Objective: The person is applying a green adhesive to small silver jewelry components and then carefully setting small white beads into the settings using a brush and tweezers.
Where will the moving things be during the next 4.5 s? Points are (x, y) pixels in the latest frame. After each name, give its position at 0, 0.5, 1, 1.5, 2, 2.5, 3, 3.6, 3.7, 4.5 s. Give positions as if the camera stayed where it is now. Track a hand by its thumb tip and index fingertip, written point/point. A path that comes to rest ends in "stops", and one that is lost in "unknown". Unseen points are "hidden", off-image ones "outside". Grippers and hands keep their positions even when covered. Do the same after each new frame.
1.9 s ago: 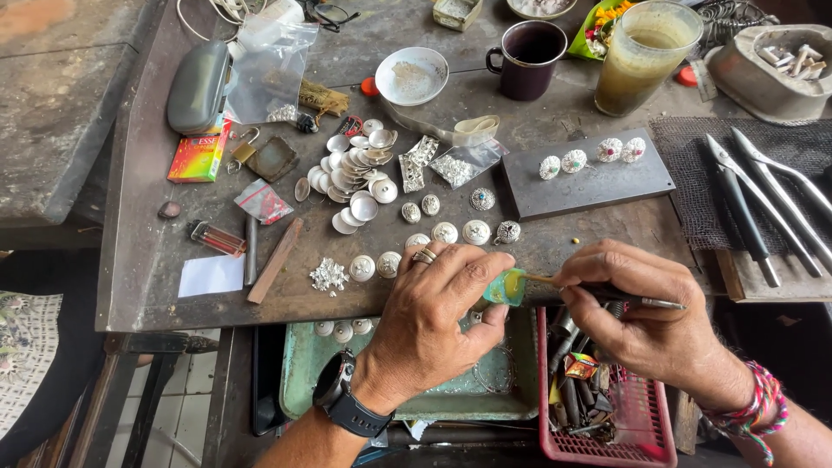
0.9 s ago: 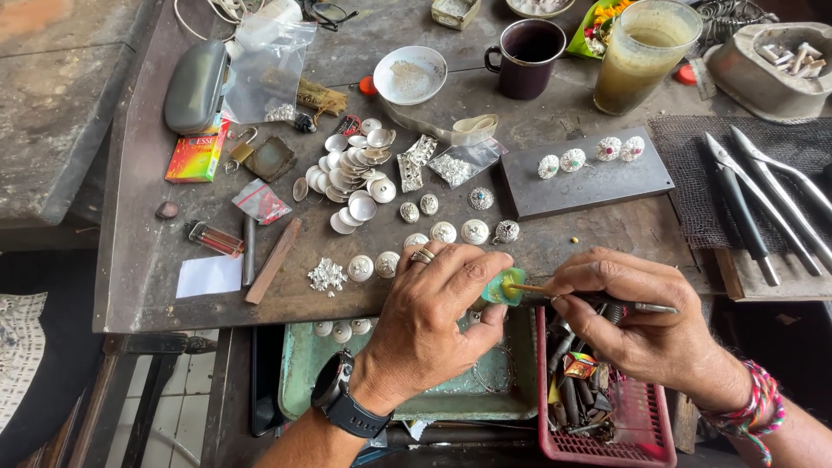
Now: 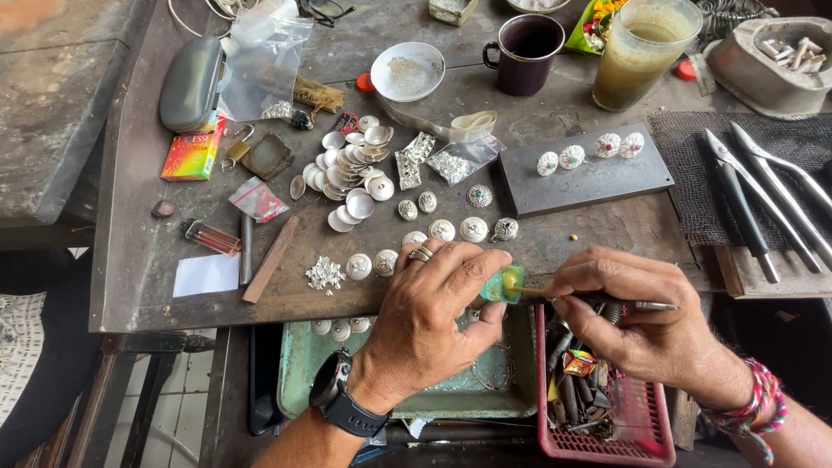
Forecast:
small green plastic cup of adhesive: (503, 285) (504, 285) (505, 285) (503, 286) (504, 287) (503, 287) (502, 288) (495, 283) (495, 284) (481, 282)
thin paintbrush: (595, 299) (597, 300) (599, 297) (597, 294) (598, 290) (596, 294) (595, 299) (620, 300) (618, 298) (642, 281)
left hand: (492, 304)/(505, 259) (494, 306)/(507, 260) (494, 306)/(507, 260) (491, 306)/(508, 262) (491, 308)/(507, 262) (493, 307)/(507, 264) (494, 305)/(505, 264) (493, 305)/(491, 267) (493, 308)/(490, 268) (486, 306)/(473, 260)
right hand: (555, 303)/(552, 298) (555, 303)/(554, 300) (557, 298)/(556, 298) (558, 296)/(557, 296) (562, 291)/(560, 289) (555, 297)/(552, 289) (557, 303)/(550, 295) (579, 299)/(572, 303) (581, 299)/(572, 301) (611, 273)/(605, 275)

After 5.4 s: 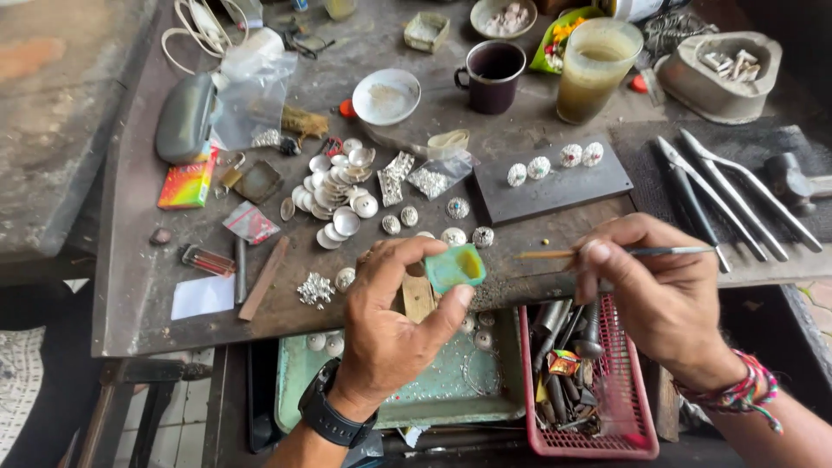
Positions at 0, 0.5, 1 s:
small green plastic cup of adhesive: (455, 269) (510, 270) (530, 274)
thin paintbrush: (616, 252) (675, 217) (645, 228)
left hand: (461, 289)/(443, 250) (520, 295)/(500, 257) (557, 299)/(520, 258)
right hand: (591, 251)/(587, 259) (655, 199)/(620, 188) (611, 227)/(601, 201)

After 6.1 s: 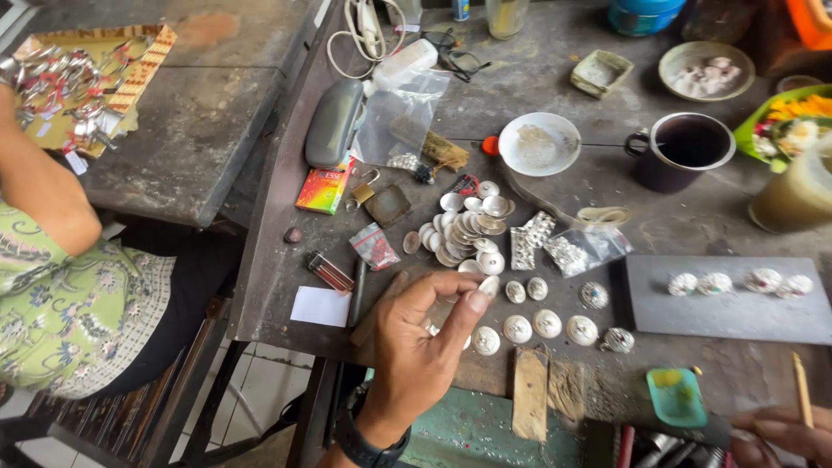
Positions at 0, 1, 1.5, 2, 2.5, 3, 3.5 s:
thin paintbrush: (809, 426) (726, 444) (786, 432) outside (813, 415) (781, 405) (804, 410)
domed silver jewelry disc: (487, 287) (638, 443) (600, 449) (614, 441) (616, 448) (613, 453) (613, 437)
left hand: (481, 296)/(483, 295) (620, 450)/(646, 421) (565, 405)/(625, 425) (622, 466)/(620, 425) outside/(622, 431) outside/(618, 436) (626, 461)/(620, 420)
right hand: (738, 432)/(752, 429) outside unknown

